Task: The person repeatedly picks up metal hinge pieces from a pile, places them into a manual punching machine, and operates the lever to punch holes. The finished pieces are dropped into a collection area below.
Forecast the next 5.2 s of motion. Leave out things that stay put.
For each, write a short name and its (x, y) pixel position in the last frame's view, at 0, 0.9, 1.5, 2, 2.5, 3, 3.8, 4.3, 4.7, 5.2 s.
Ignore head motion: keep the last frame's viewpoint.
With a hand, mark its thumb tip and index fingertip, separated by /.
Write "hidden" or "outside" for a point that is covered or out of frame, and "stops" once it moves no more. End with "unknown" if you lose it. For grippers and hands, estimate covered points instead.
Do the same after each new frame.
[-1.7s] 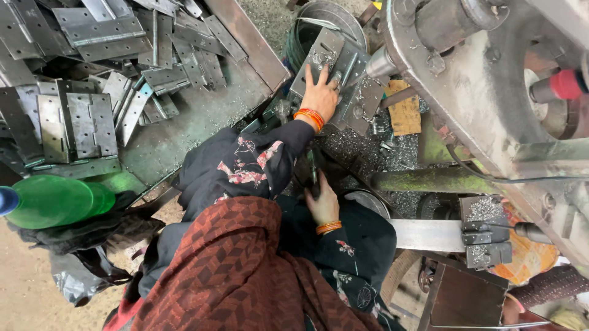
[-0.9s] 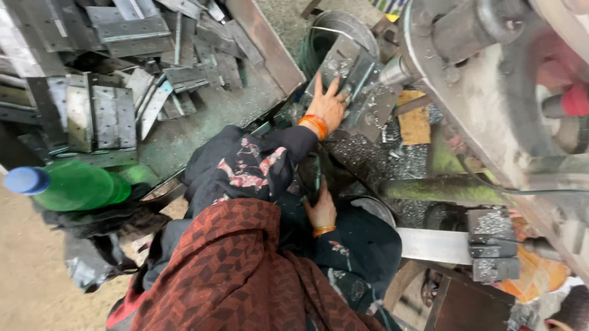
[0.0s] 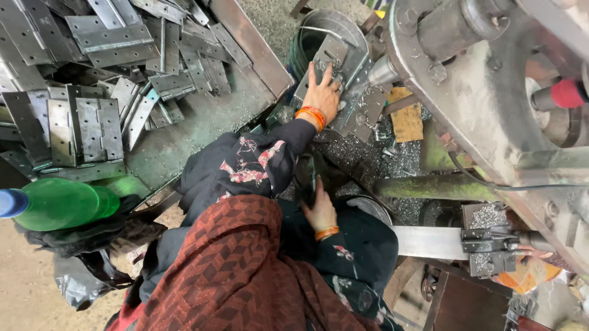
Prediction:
bent metal machine lever: (311, 170) (318, 172) (320, 174) (320, 174) (306, 174) (316, 165) (310, 173) (313, 167) (310, 172) (306, 157)
long steel hinge: (353, 72) (341, 108) (368, 122) (336, 106) (336, 101) (339, 90) (347, 82) (345, 76) (356, 71) (351, 63)
left hand: (336, 99)/(338, 86) (326, 134)/(329, 126) (339, 106)/(340, 97) (325, 140)/(325, 115) (318, 124)/(322, 115) (326, 112)/(325, 107) (333, 105)/(335, 98) (331, 109)/(331, 95) (334, 103)/(334, 91) (224, 88)/(225, 79)
right hand: (303, 203)/(322, 174) (313, 195)/(328, 171) (370, 142)/(380, 137) (327, 153)/(336, 131) (297, 202)/(315, 184) (311, 190)/(326, 169) (299, 200)/(318, 179) (311, 191)/(326, 171) (298, 199)/(315, 182) (312, 188)/(325, 168)

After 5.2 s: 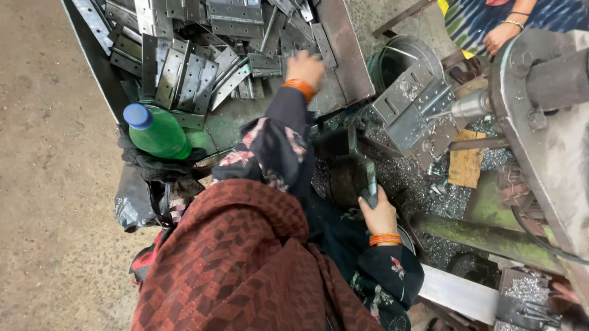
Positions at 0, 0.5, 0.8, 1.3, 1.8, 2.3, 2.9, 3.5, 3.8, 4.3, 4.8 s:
bent metal machine lever: (367, 165) (368, 161) (371, 160) (368, 163) (369, 166) (369, 167) (382, 167) (387, 168) (379, 172) (393, 181) (392, 185)
small steel hinge: (266, 64) (266, 58) (268, 64) (278, 93) (273, 103) (266, 107) (287, 119) stops
left hand: (315, 79)/(319, 72) (280, 65)/(277, 58) (278, 76)/(277, 69) (268, 116)/(270, 106) (265, 119)/(262, 99) (257, 118)/(257, 106) (266, 118)/(253, 101) (254, 125)/(242, 106) (241, 145)/(234, 128) (293, 143)/(288, 120) (349, 162)/(352, 154)
right hand: (360, 197)/(378, 183) (361, 196)/(379, 181) (361, 195)/(380, 180) (357, 196)/(376, 182) (358, 197)/(378, 183) (358, 197)/(379, 183) (362, 197)/(384, 182) (366, 198)/(389, 181) (365, 199)/(385, 183) (377, 211)/(393, 192) (377, 215)/(392, 194)

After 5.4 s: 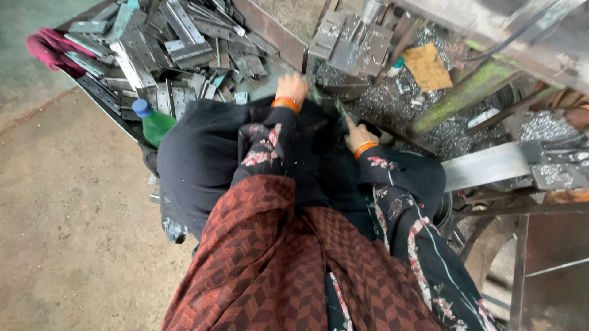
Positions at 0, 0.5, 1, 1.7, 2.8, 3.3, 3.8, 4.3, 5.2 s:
bent metal machine lever: (337, 104) (335, 107) (324, 100) (322, 97) (319, 99) (319, 100) (318, 99) (319, 100) (320, 103)
small steel hinge: (241, 97) (241, 97) (241, 97) (245, 81) (242, 79) (239, 77) (248, 75) stops
left hand: (302, 86)/(303, 85) (294, 89)/(292, 86) (271, 108)/(272, 104) (245, 114)/(238, 98) (243, 107)/(242, 95) (245, 106)/(243, 99) (251, 107)/(254, 99) (248, 105)/(248, 92) (247, 107)/(249, 95)
right hand: (346, 138)/(347, 114) (342, 136)/(346, 113) (337, 135)/(341, 112) (331, 136)/(337, 113) (328, 139)/(334, 114) (328, 138)/(334, 115) (328, 138)/(333, 114) (328, 140)/(334, 116) (329, 143)/(335, 119)

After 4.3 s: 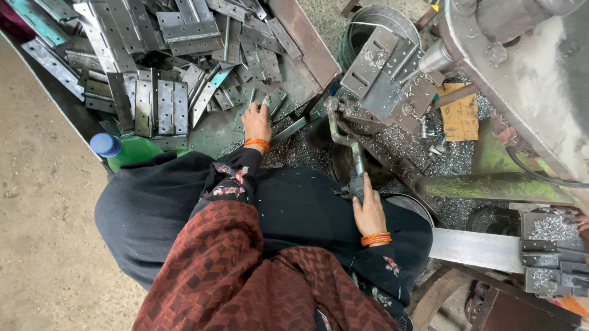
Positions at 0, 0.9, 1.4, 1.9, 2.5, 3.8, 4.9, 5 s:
bent metal machine lever: (354, 146) (354, 149) (353, 150) (361, 153) (364, 157) (357, 159) stops
small steel hinge: (275, 103) (275, 107) (271, 100) (392, 96) (383, 96) (382, 89) (393, 77) (392, 77)
left hand: (262, 120)/(265, 105) (260, 123)/(265, 108) (268, 104)/(257, 87) (381, 115)/(390, 103) (357, 122)/(364, 113) (364, 111)/(364, 102) (371, 107)/(373, 95) (370, 107)/(372, 96)

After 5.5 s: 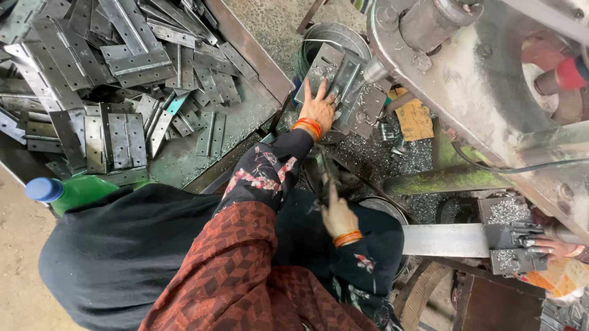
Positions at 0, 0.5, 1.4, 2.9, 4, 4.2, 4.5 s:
small steel hinge: (348, 83) (347, 70) (345, 77) (329, 114) (336, 96) (340, 91) (343, 87)
left hand: (331, 112)/(331, 102) (336, 100)/(337, 89) (330, 107)/(327, 99) (306, 107)/(304, 91) (322, 120)/(323, 111) (325, 115)/(324, 107) (329, 110)/(328, 103)
right hand: (323, 207)/(336, 179) (316, 209)/(330, 181) (322, 204)/(333, 177) (336, 140)/(338, 127) (314, 190)/(330, 174) (304, 196)/(323, 179) (316, 187)/(330, 173)

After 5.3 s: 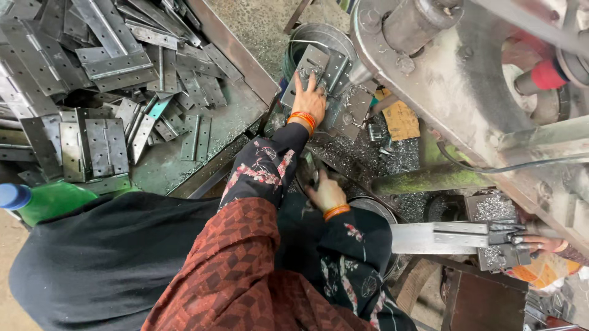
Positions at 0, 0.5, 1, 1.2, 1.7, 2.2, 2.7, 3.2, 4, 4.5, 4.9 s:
small steel hinge: (196, 138) (196, 138) (196, 138) (196, 138) (196, 138) (236, 102) (315, 99) (321, 94) (327, 89) (329, 80) (332, 75)
left hand: (322, 104)/(322, 97) (280, 113)/(274, 99) (203, 151)/(192, 139) (201, 151)/(179, 141) (184, 147)/(158, 138) (232, 112)/(208, 93) (310, 127)/(305, 112) (303, 120)/(309, 110) (312, 109)/(311, 102) (316, 108)/(318, 96) (316, 105)/(315, 96)
right hand: (307, 189)/(322, 173) (297, 194)/(314, 176) (309, 189)/(324, 173) (309, 191)/(325, 175) (308, 191)/(323, 173) (306, 185)/(324, 169) (304, 184)/(320, 169) (300, 193)/(316, 172) (293, 193)/(311, 176) (294, 191)/(313, 172) (306, 184)/(319, 169)

